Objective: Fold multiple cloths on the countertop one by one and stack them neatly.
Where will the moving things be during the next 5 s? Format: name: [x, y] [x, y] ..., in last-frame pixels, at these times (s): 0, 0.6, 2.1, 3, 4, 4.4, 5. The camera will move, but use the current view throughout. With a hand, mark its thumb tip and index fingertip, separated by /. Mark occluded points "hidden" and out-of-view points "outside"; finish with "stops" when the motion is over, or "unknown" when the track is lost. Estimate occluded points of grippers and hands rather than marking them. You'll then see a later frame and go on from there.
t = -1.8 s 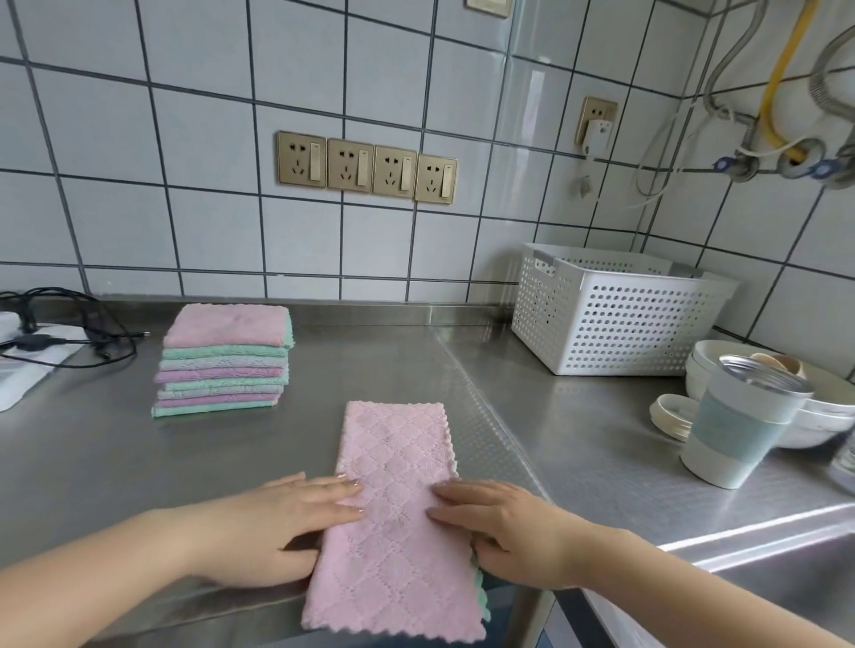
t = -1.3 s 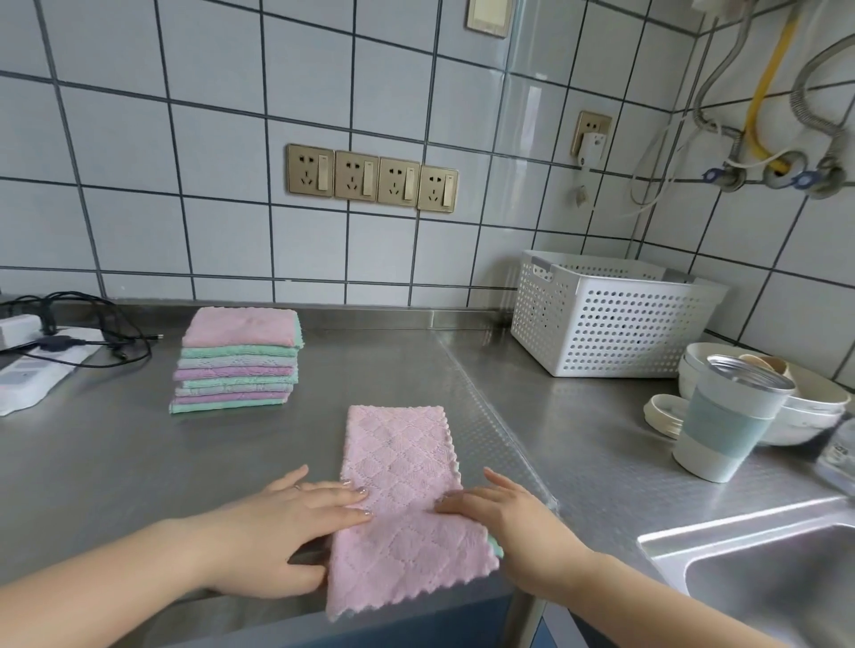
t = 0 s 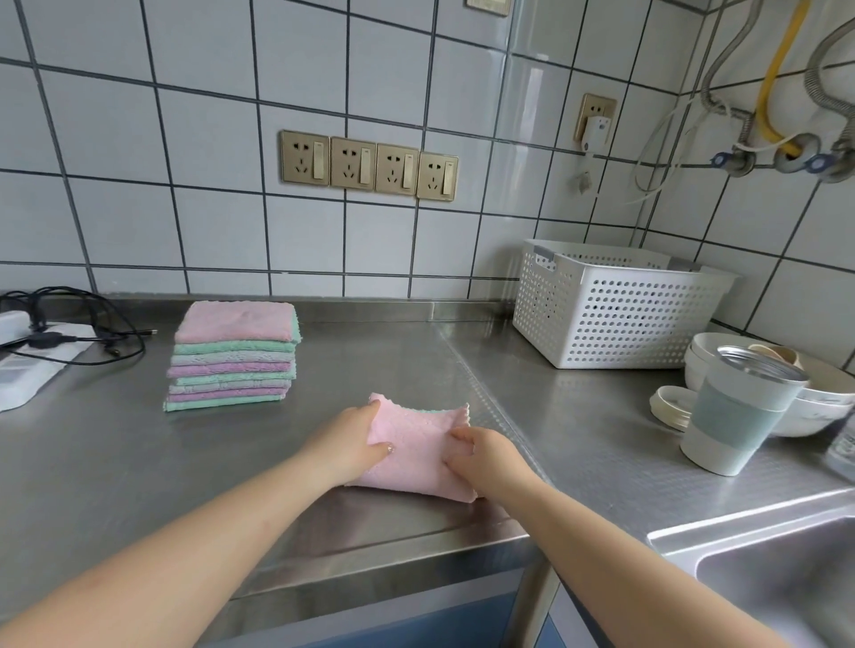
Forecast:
pink cloth: [417, 450] [419, 451] [407, 445] [343, 376] [241, 304] [252, 300] [240, 324]
left hand: [394, 441]/[380, 390] [391, 403]/[393, 390] [385, 440]/[390, 403] [320, 379]/[318, 331] [217, 307]/[214, 285] [233, 302]/[244, 283] [227, 321]/[219, 309]
right hand: [452, 451]/[445, 427] [457, 407]/[460, 385] [412, 440]/[433, 410] [366, 366]/[375, 332] [267, 304]/[272, 292] [270, 290]/[265, 286] [245, 308]/[264, 306]

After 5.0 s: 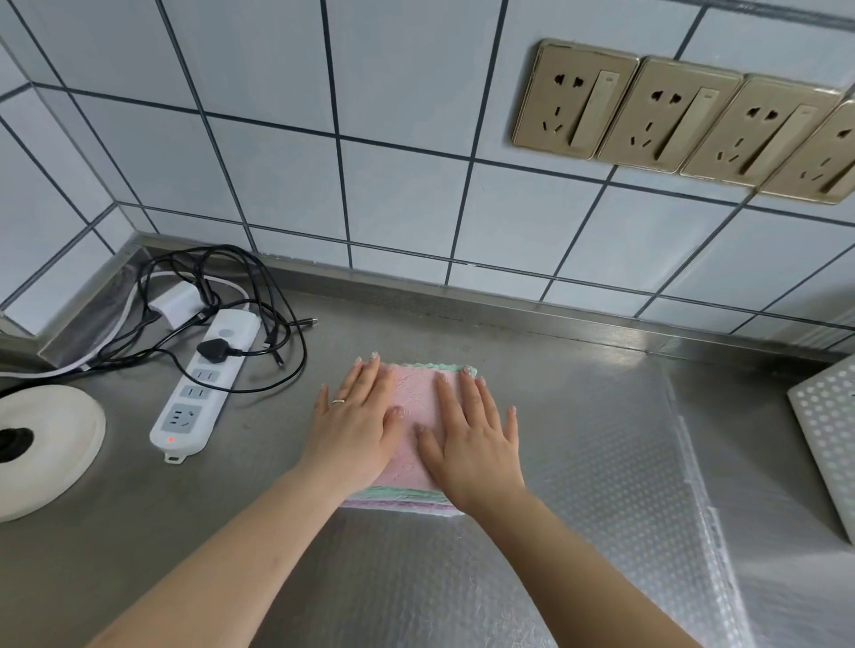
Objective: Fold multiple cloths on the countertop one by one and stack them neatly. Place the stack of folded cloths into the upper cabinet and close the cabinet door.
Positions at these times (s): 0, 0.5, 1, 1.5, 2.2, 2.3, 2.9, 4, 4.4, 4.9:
pink cloth: [414, 426] [417, 426] [416, 425] [484, 541] outside outside hidden hidden hidden hidden
stack of folded pastel cloths: [407, 486] [413, 451] [410, 449] [477, 560] outside outside hidden hidden hidden hidden
left hand: [398, 403]/[387, 360] [400, 415]/[378, 386] [382, 427]/[358, 390] [443, 566]/[428, 466] outside/[359, 552] outside/[338, 596] unknown
right hand: [426, 425]/[444, 370] [432, 425]/[444, 407] [435, 428]/[427, 426] [526, 568]/[480, 515] outside outside unknown

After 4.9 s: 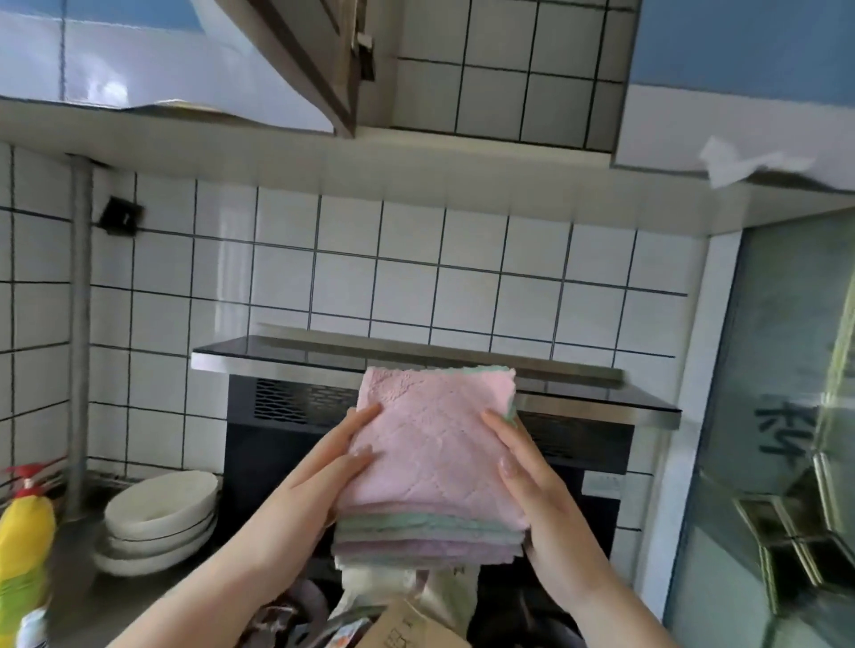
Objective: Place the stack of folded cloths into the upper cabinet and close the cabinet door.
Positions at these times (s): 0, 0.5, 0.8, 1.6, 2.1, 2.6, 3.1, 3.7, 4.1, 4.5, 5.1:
pink cloth: [434, 445] [516, 242] [510, 143] [477, 3] [449, 41] [446, 58] [437, 62] stops
stack of folded pastel cloths: [432, 472] [517, 278] [508, 183] [467, 62] [444, 91] [441, 99] [436, 102] [435, 82] [430, 83] [431, 92] [431, 92]
left hand: [383, 472]/[391, 409] [483, 254]/[469, 204] [481, 130]/[462, 97] outside [422, 20]/[425, 39] [420, 73]/[410, 82] [401, 97]/[385, 69] [429, 111]/[436, 92] [425, 119]/[428, 114] [427, 108]/[423, 123] [450, 185]/[443, 126]
right hand: [491, 465]/[471, 412] [553, 285]/[557, 218] [547, 163]/[555, 117] [500, 18]/outside [469, 50]/[459, 55] [459, 86]/[463, 90] [454, 104]/[461, 114] [433, 118]/[427, 96] [429, 122]/[420, 110] [437, 111]/[437, 103] [471, 175]/[465, 138]

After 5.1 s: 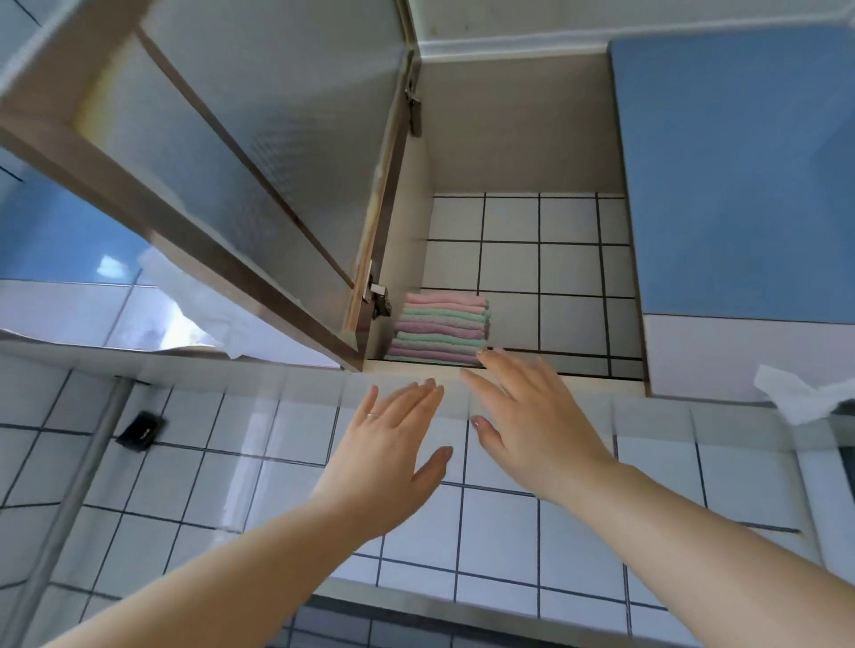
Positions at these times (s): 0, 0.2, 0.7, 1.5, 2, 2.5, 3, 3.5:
blue cabinet door: [254, 147] [254, 147] [254, 147] [463, 109] [505, 170] [500, 205] [487, 212] [485, 210]
left hand: [453, 437]/[444, 371] [418, 438]/[403, 361] [190, 401]/[168, 322] [333, 364]/[325, 259] [468, 394]/[471, 312] [513, 419]/[518, 342] [513, 431]/[524, 354] [507, 431]/[519, 357]
right hand: [479, 420]/[471, 377] [470, 424]/[452, 374] [279, 440]/[245, 362] [279, 377]/[283, 293] [503, 468]/[498, 350] [531, 459]/[524, 362] [527, 461]/[516, 377] [526, 465]/[518, 414]

